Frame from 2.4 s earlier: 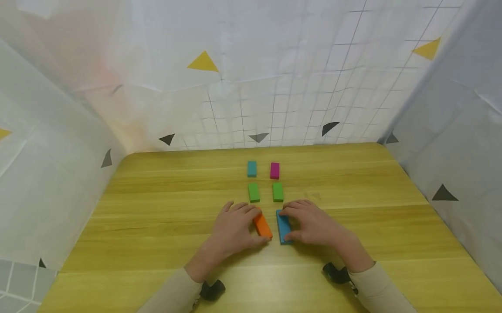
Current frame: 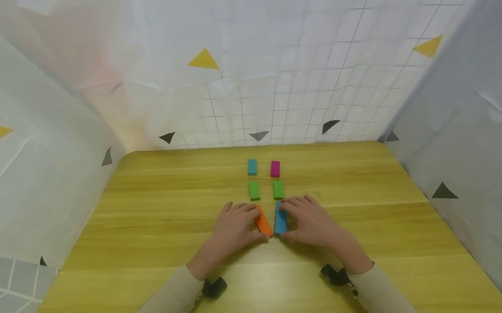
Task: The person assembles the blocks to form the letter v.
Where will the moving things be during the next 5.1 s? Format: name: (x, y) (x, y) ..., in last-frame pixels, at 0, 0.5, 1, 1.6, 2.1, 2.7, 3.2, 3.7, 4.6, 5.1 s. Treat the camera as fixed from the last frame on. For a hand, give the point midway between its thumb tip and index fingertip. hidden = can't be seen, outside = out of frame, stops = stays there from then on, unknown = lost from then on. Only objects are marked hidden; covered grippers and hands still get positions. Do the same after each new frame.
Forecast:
left hand: (270, 229) (269, 230) (269, 230) (269, 229) (270, 229) (271, 225) (274, 227) (283, 234) (291, 246) (290, 247)
right hand: (285, 223) (285, 224) (285, 225) (285, 226) (285, 224) (287, 223) (291, 210) (292, 202) (292, 191) (288, 189)

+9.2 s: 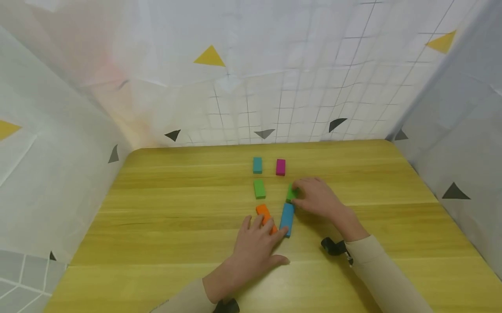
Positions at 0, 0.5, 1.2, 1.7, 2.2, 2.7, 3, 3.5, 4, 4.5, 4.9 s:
right hand: (297, 197) (297, 197) (296, 198) (296, 198) (296, 198) (296, 198) (296, 198) (296, 198) (295, 188) (292, 178) (290, 173)

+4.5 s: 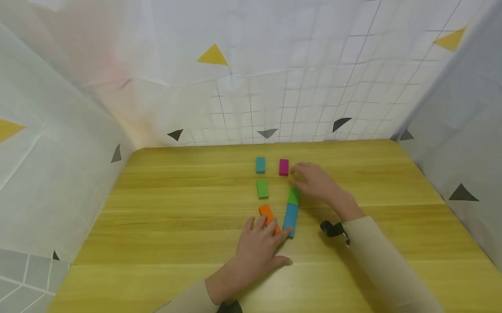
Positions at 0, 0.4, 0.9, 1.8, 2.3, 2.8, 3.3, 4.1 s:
short magenta block: (284, 167) (284, 167) (284, 167) (283, 167) (283, 167) (285, 168) (287, 172) (291, 176)
right hand: (295, 179) (294, 173) (291, 166) (291, 171) (289, 171) (290, 171) (292, 175) (296, 178)

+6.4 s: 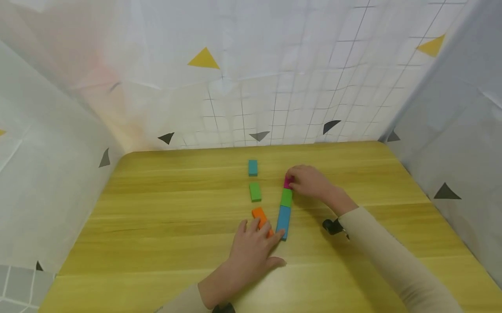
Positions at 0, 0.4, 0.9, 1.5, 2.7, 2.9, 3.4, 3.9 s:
left hand: (291, 247) (291, 247) (291, 247) (291, 246) (275, 233) (275, 234) (277, 235) (275, 226)

